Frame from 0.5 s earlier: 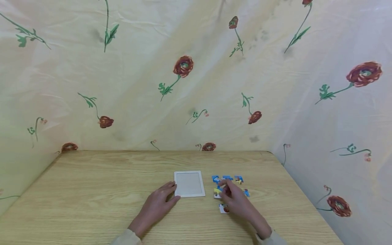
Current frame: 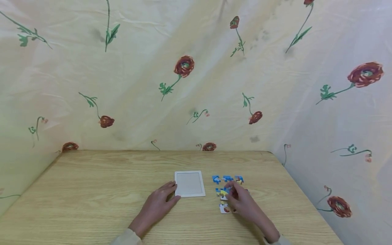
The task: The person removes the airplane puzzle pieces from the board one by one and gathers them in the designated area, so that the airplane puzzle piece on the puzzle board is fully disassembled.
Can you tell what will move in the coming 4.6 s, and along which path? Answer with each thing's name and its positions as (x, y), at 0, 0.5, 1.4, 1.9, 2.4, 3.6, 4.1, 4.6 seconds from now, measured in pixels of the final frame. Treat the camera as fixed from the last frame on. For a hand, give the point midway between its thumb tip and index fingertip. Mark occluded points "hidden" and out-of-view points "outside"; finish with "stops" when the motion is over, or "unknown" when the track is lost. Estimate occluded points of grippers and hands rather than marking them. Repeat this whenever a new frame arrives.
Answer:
blue, yellow and white puzzle piece: (224, 194) (232, 196) (243, 199) (249, 202) (250, 205) stops
right hand: (232, 192) (240, 194) (252, 196) (257, 199) (256, 203) stops

